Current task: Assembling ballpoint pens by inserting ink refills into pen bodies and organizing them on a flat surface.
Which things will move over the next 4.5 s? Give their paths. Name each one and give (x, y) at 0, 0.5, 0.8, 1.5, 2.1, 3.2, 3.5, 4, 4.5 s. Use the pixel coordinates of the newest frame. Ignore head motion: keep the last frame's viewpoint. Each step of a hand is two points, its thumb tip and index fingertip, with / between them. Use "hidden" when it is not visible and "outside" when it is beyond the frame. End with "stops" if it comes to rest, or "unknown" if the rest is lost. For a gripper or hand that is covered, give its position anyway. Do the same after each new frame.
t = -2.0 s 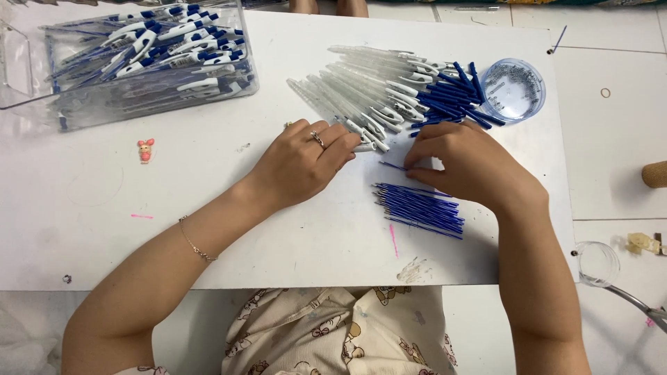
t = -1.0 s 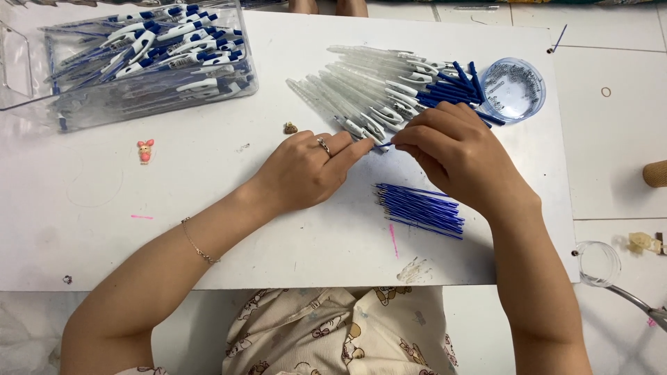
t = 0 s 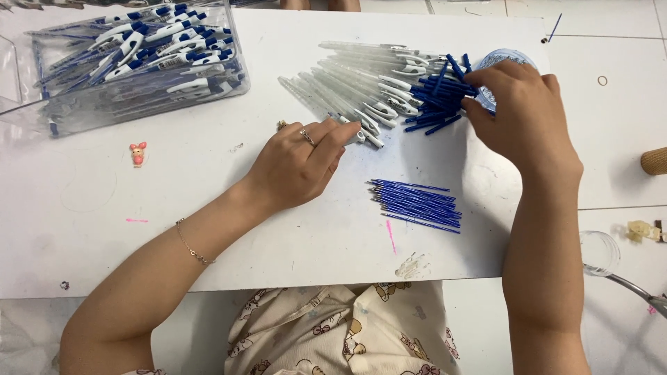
clear pen barrel with white clip: (353, 136) (357, 139) (356, 142) (359, 143) (359, 142) (359, 149) (345, 137) (311, 142) hidden
blue pen plunger: hidden hidden hidden (400, 128) (405, 127) (380, 133) (373, 135) (362, 139) hidden
left hand: (338, 142)/(351, 123) (337, 142)/(357, 125) (338, 146)/(356, 128) (345, 148)/(361, 127) (346, 145)/(367, 131) (353, 149)/(359, 148) (336, 132)/(350, 130) (341, 137)/(352, 132) (157, 43)/(172, 21)
right hand: (470, 104)/(469, 79) (449, 77)/(438, 63) (447, 79)/(444, 77) (429, 128)/(411, 118) (396, 131)/(390, 84) (370, 151)/(366, 118) (387, 131)/(381, 128) (366, 133)/(367, 129) (498, 96)/(494, 82)

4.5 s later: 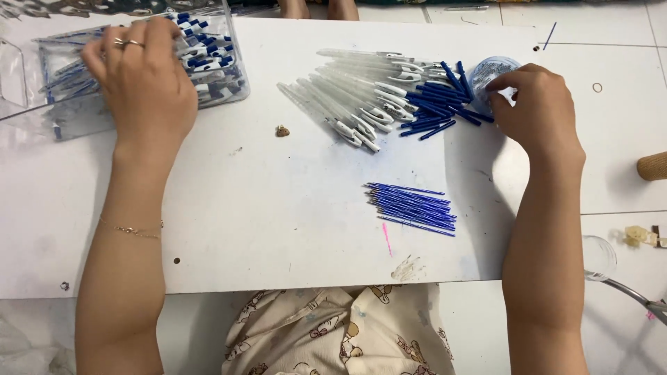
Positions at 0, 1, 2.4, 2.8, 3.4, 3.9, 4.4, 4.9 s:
clear pen barrel with white clip: (319, 115) (317, 126) (347, 148) (346, 140) (348, 142) (348, 149) (352, 152) (303, 121)
thin blue ink refill: hidden hidden hidden hidden (401, 171) (387, 151) (368, 153) hidden
left hand: (162, 52)/(177, 32) (316, 135)/(339, 121) (345, 144)/(341, 142) (339, 145)/(341, 132) (338, 145)/(347, 124) (336, 150)/(346, 131) (342, 154)/(349, 140) (310, 123)/(310, 103)
right hand: (496, 101)/(491, 88) (495, 101)/(478, 81) (367, 143)/(360, 129) (400, 196)/(394, 189) (399, 177)/(396, 171) (396, 154)/(392, 153) (379, 151)/(375, 148) (441, 142)/(437, 135)

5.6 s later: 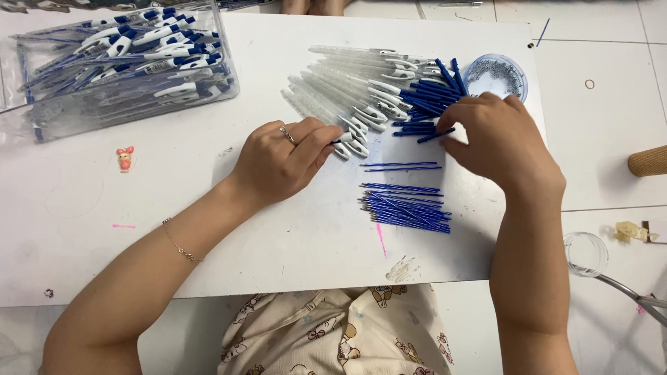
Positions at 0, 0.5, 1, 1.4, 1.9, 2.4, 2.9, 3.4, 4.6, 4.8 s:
clear pen barrel with white clip: (338, 139) (341, 143) (345, 147) (341, 148) (162, 33) hidden hidden hidden hidden hidden
clear pen barrel with white clip: (314, 123) (314, 123) (314, 123) (314, 123) (314, 123) (314, 123) (314, 123) (304, 129) (306, 136) (306, 135)
thin blue ink refill: (402, 169) (402, 169) (402, 169) (402, 169) (402, 169) (402, 169) (402, 169) (395, 166) (489, 80) (485, 81)
blue pen plunger: (436, 135) (400, 131) (373, 141) (307, 94) (217, 31) hidden hidden hidden hidden hidden
left hand: (329, 138)/(335, 131) (332, 140)/(339, 131) (333, 143)/(342, 134) (350, 158)/(349, 155) (160, 37)/(189, 21) (188, 48)/(184, 53) (231, 71)/(235, 57) (318, 141)/(313, 133) (313, 143)/(325, 135) (314, 143)/(325, 135)
right hand: (448, 142)/(446, 131) (409, 136)/(399, 126) (390, 140)/(386, 133) (369, 153)/(357, 152) (394, 124)/(393, 111) (393, 121)/(392, 122) (421, 131)/(417, 119) (389, 167)/(384, 165) (481, 93)/(484, 88) (485, 90)/(488, 88)

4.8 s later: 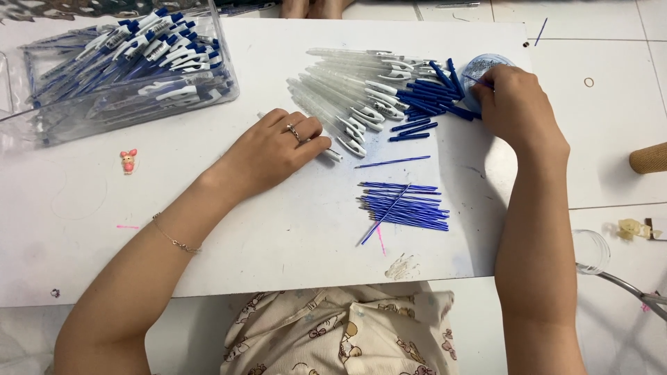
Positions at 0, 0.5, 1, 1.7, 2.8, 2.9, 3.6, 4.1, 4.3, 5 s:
clear pen barrel with white clip: (302, 136) (301, 136) (299, 140) (334, 149) (336, 145) (337, 145) (320, 128) (331, 139) (334, 142) (340, 149)
thin blue ink refill: (479, 82) (499, 64) (393, 129) (392, 139) (386, 132) (383, 134) hidden hidden hidden hidden
left hand: (312, 145)/(323, 137) (309, 145)/(322, 137) (317, 147)/(315, 146) (336, 149)/(330, 145) (330, 145)/(334, 134) (330, 145)/(335, 134) (321, 130)/(322, 120) (326, 138)/(330, 127) (328, 142)/(332, 130) (342, 156)/(343, 146)
right hand: (481, 91)/(484, 89) (500, 72)/(497, 72) (390, 137)/(383, 137) (369, 145)/(366, 145) (409, 126)/(396, 127) (404, 130)/(393, 130) (413, 167)/(413, 160) (441, 142)/(439, 141) (415, 133)/(414, 124) (362, 150)/(355, 144)

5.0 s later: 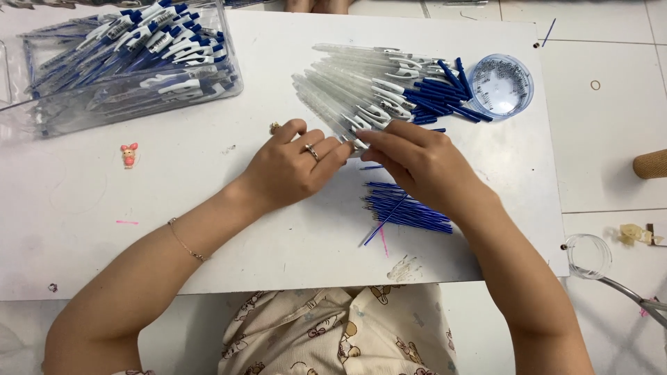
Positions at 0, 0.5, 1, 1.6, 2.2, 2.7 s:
thin blue ink refill: (381, 167) (381, 167) (398, 158) (400, 158) (388, 168) (405, 165)
left hand: (349, 154)/(350, 144) (119, 40)/outside (326, 133)/(327, 136) (354, 167)/(348, 162) (356, 163)/(350, 162) (345, 144)/(348, 132)
right hand: (369, 149)/(362, 142) (416, 149)/(411, 140) (404, 165)/(402, 159) (398, 165)/(398, 160) (382, 174)/(386, 171) (405, 172)/(412, 170)

